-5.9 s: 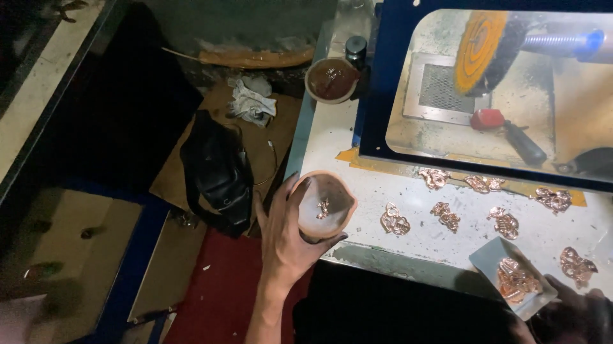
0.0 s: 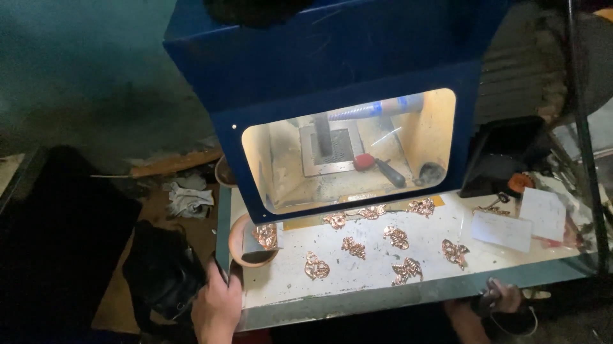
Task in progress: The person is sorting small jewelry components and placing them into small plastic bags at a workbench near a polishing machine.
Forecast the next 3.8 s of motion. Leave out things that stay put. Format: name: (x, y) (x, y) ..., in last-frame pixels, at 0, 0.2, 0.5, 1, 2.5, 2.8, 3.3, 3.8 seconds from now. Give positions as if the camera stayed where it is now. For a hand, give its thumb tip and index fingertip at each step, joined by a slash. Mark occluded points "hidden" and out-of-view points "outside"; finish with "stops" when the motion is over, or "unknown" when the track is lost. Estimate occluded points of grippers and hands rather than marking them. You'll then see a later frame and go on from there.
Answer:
left hand: (229, 271)/(218, 266) (229, 269)/(220, 275) (229, 267)/(211, 262) (226, 274)/(216, 273) (231, 277)/(201, 257) (229, 279)/(198, 262) unknown

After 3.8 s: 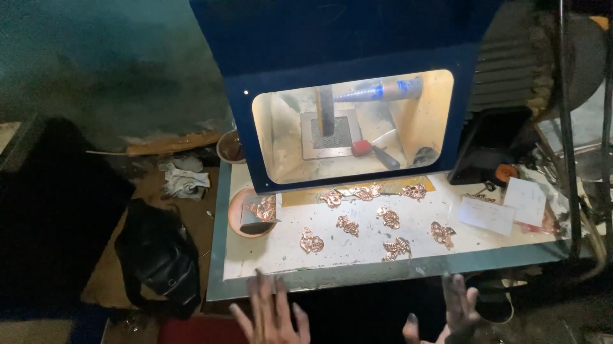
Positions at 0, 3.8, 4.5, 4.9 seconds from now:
right hand: (402, 314)/(462, 295) (330, 297)/(313, 267) (410, 293)/(435, 268) (426, 299)/(481, 279)

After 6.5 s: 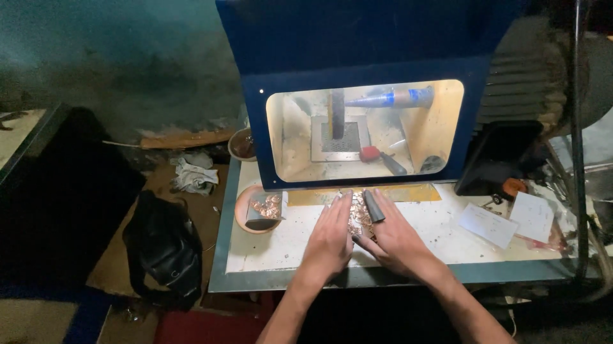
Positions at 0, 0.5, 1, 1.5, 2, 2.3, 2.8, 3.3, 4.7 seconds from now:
bunch of copper jewelry pieces: (359, 216) (364, 233) (361, 226) (360, 218) (353, 218) (362, 222) (355, 213) (358, 219) (357, 224)
left hand: (342, 232)/(350, 196) (346, 272)/(334, 224) (346, 260)/(341, 223) (353, 235)/(352, 205) (332, 224)/(336, 186) (341, 239)/(342, 189) (353, 227)/(355, 184) (351, 193)/(355, 200) (340, 177)/(348, 174)
right hand: (353, 236)/(367, 196) (398, 266)/(400, 222) (385, 242)/(390, 209) (374, 230)/(377, 222) (371, 213)/(362, 208) (380, 232)/(385, 221) (361, 222)/(364, 211) (360, 225)/(363, 207) outside

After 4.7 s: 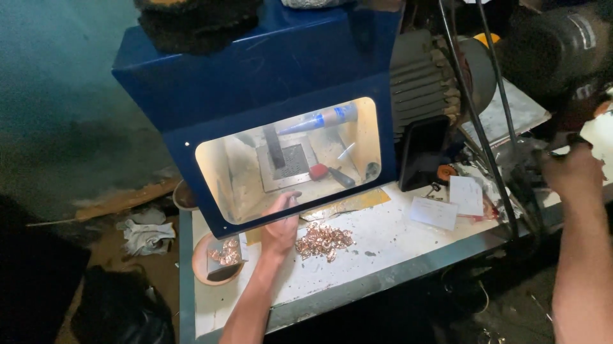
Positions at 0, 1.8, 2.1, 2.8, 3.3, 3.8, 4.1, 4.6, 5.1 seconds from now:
small clear plastic bag: hidden hidden hidden hidden hidden (183, 145) (183, 145) (183, 145) (179, 128)
left hand: (293, 199)/(301, 194) (293, 199)/(302, 195) (295, 195)/(303, 193) (294, 196)/(303, 193) (294, 207)/(298, 196) (292, 212)/(298, 215) (279, 276)/(297, 271) (173, 160)/(171, 166) (183, 133)/(183, 144)
right hand: (540, 151)/(562, 149) outside unknown

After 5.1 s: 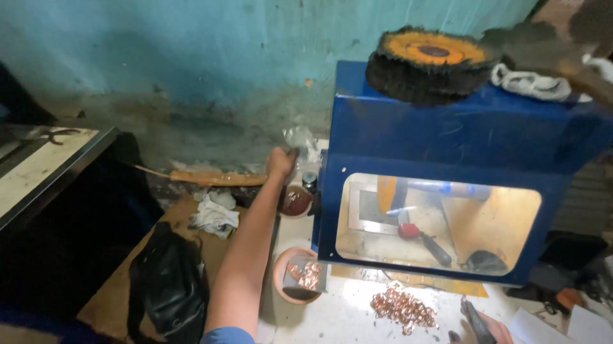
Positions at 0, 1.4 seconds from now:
small clear plastic bag: (302, 145) outside
left hand: (298, 149)/(292, 157) outside
right hand: (449, 335)/(462, 299) outside

